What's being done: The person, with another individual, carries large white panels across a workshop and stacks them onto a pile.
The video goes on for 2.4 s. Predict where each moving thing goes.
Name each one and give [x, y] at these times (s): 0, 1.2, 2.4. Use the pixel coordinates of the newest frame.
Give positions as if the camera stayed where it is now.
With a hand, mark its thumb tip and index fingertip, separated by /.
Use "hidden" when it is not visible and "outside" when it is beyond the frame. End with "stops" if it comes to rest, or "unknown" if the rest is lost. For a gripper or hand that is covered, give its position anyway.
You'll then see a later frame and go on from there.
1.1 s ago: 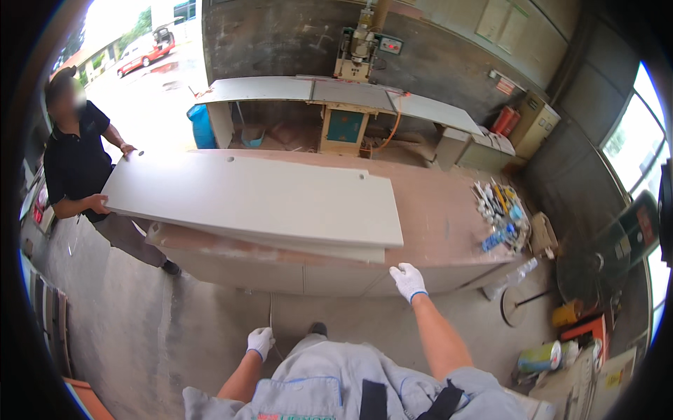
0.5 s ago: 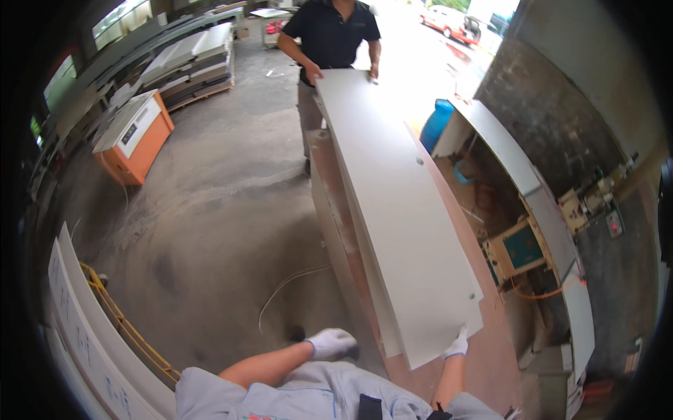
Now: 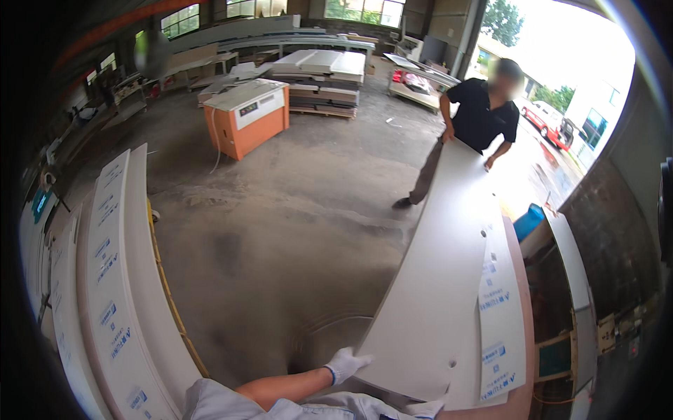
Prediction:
long white panels with round holes: [440, 275] [315, 151] [268, 112]
left hand: [376, 360]/[369, 358] [246, 155]/[248, 163] [150, 134]/[149, 136]
right hand: [435, 386]/[421, 382] [264, 178]/[265, 190] [238, 120]/[237, 127]

